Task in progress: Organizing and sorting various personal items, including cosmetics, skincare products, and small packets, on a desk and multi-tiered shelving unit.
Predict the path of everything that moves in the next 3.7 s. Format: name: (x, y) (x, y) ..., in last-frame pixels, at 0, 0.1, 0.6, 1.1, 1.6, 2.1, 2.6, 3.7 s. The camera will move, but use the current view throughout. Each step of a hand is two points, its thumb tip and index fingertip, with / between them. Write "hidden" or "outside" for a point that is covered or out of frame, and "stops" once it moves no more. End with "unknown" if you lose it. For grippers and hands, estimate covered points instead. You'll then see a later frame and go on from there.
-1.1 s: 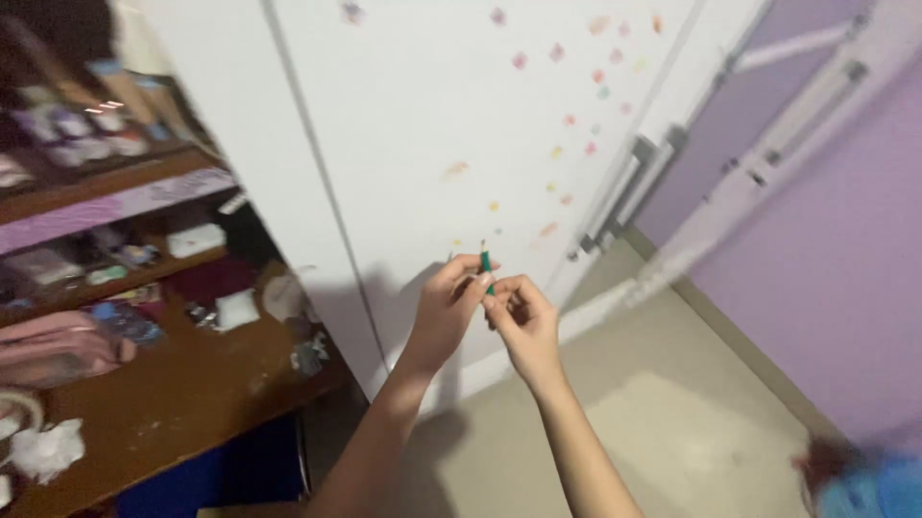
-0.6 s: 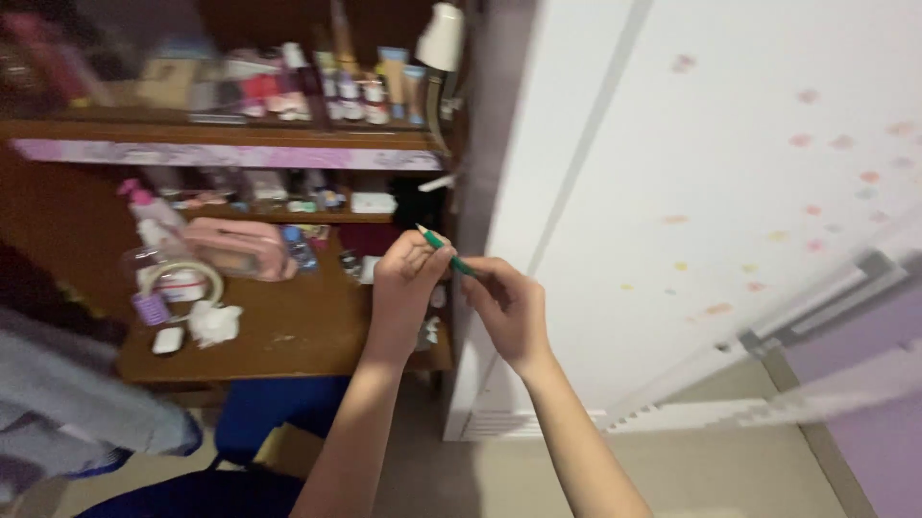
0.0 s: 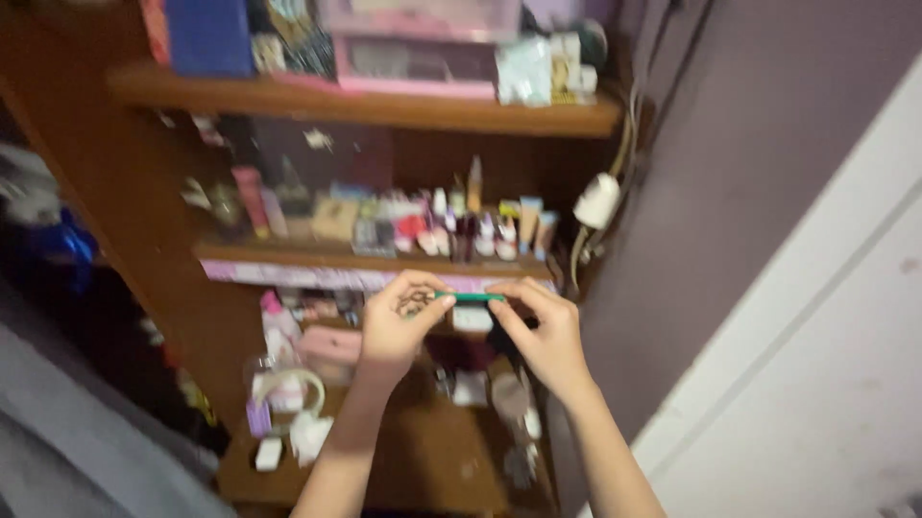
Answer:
short green pencil: (470, 296) (445, 272) (398, 89) outside outside hidden hidden hidden
left hand: (451, 301)/(443, 286) (432, 277)/(428, 261) (382, 100)/(391, 92) outside outside outside (363, 175)/(357, 178) (383, 467)/(368, 516)
right hand: (491, 303)/(486, 291) (466, 280)/(459, 266) (419, 92)/(409, 75) outside outside outside (417, 171)/(428, 218) (461, 428)/(434, 459)

